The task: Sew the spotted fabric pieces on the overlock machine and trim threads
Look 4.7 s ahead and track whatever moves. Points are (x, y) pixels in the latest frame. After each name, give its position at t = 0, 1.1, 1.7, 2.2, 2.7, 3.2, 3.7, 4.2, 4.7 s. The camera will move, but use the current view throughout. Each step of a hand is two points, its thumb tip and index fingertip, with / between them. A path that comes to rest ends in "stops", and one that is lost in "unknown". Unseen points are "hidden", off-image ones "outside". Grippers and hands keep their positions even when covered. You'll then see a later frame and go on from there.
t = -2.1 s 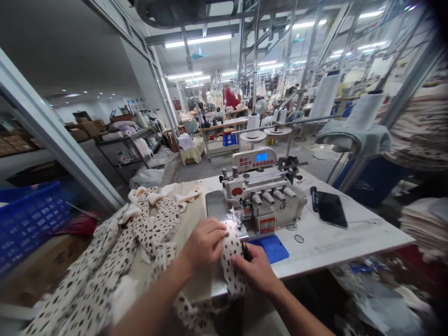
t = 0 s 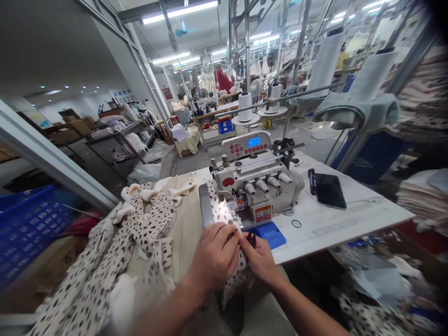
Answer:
long spotted fabric piece: (234, 247) (230, 229) (233, 261) (232, 266) (231, 259) (231, 250) (232, 243) (227, 224) (224, 218)
left hand: (236, 246)/(242, 235) (235, 246)/(242, 234) (232, 239)/(239, 231) (232, 237)/(239, 229) (231, 234)/(237, 226) (227, 225)/(232, 214) (228, 233)/(232, 224) (229, 237)/(235, 232) (229, 234)/(235, 230)

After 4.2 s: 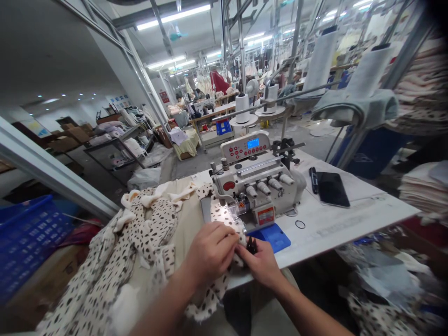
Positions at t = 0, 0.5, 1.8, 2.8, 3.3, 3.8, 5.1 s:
long spotted fabric piece: (230, 229) (226, 223) (231, 235) (241, 246) (237, 236) (237, 236) (234, 231)
left hand: (233, 243)/(239, 237) (233, 240)/(238, 236) (213, 252)/(215, 248) unknown
right hand: (235, 245)/(234, 249) (236, 243)/(240, 253) (241, 243)/(243, 242) (241, 247)/(243, 248) (242, 247)/(244, 254) (241, 247)/(242, 252) (244, 243)/(241, 245)

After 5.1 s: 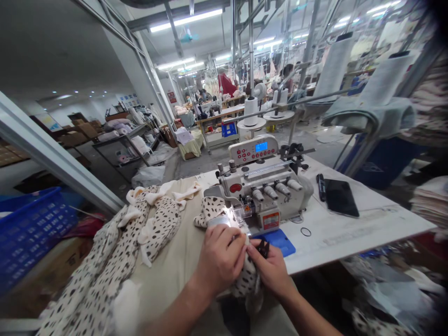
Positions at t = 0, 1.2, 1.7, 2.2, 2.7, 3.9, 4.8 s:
long spotted fabric piece: (238, 233) (231, 242) (230, 242) (226, 223) (220, 217) (221, 216) (216, 209)
left hand: (244, 248)/(248, 238) (247, 274)/(237, 254) (229, 273)/(218, 259) (242, 251)/(249, 239) (244, 252)/(250, 239) (245, 250)/(251, 239) (238, 244)/(246, 232)
right hand: (248, 246)/(245, 249) (246, 267)/(244, 254) (247, 249)/(246, 257) (248, 245)/(243, 250) (249, 244)/(244, 250) stops

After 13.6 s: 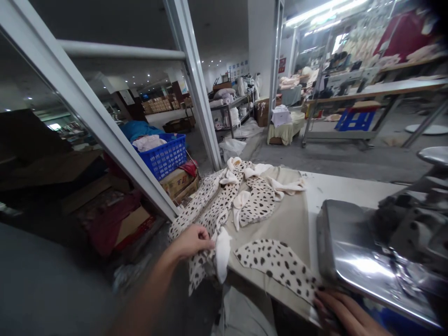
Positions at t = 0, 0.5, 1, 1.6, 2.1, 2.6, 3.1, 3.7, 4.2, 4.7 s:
black thread snips: hidden hidden (325, 308) (325, 311) (326, 313) (324, 309) (343, 306) (376, 302) outside outside
curved spotted fabric panel: (279, 262) (279, 262) (279, 262) (279, 262) (279, 262) (279, 262) (294, 272) (357, 306) outside outside
spotted fabric piece with white lining: (206, 229) (201, 226) (232, 216) (214, 230) (212, 231) (218, 224) (216, 228) (276, 216) (299, 227) (309, 235)
left hand: (214, 245)/(206, 243) (186, 215)/(187, 214) (221, 202)/(216, 187) (200, 244)/(195, 248) (186, 235)/(188, 233) (235, 263)/(233, 252) (229, 224)/(231, 223) (350, 293)/(348, 285) (398, 307)/(385, 294) (393, 303)/(390, 282)

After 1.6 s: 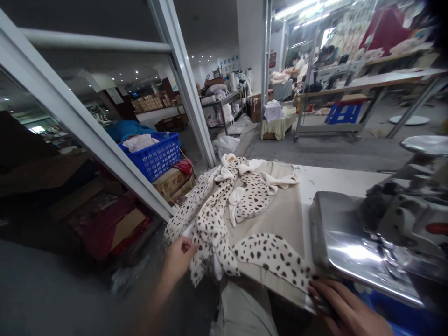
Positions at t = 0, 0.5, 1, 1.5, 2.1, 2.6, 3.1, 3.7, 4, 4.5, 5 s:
black thread snips: (319, 299) (320, 300) (318, 297) (335, 293) (366, 288) (440, 323) (445, 328) outside outside outside outside
curved spotted fabric panel: (273, 256) (273, 256) (273, 256) (288, 264) (348, 294) (426, 323) (434, 330) (447, 326) (407, 306) (418, 313) (416, 311)
spotted fabric piece with white lining: (210, 229) (208, 230) (213, 222) (211, 226) (269, 211) (292, 221) (302, 228) (295, 216) (301, 211) (312, 218) (310, 218)
left hand: (196, 243)/(191, 248) (181, 236)/(183, 233) (232, 260)/(229, 249) (224, 221)/(226, 220) (342, 282)/(340, 273) (386, 291)/(374, 279) (381, 287)/(378, 267) (355, 271)/(386, 261) (367, 293)/(375, 259) (420, 299)/(394, 280) (411, 294)/(381, 284)
right hand: (327, 305)/(313, 285) (328, 306)/(312, 286) (328, 305)/(312, 285) (245, 262)/(239, 262) (333, 269)/(326, 272) (400, 300)/(379, 298) (408, 308)/(380, 298) outside/(437, 309) (421, 302)/(397, 301) (418, 305)/(394, 301) (412, 302)/(395, 310)

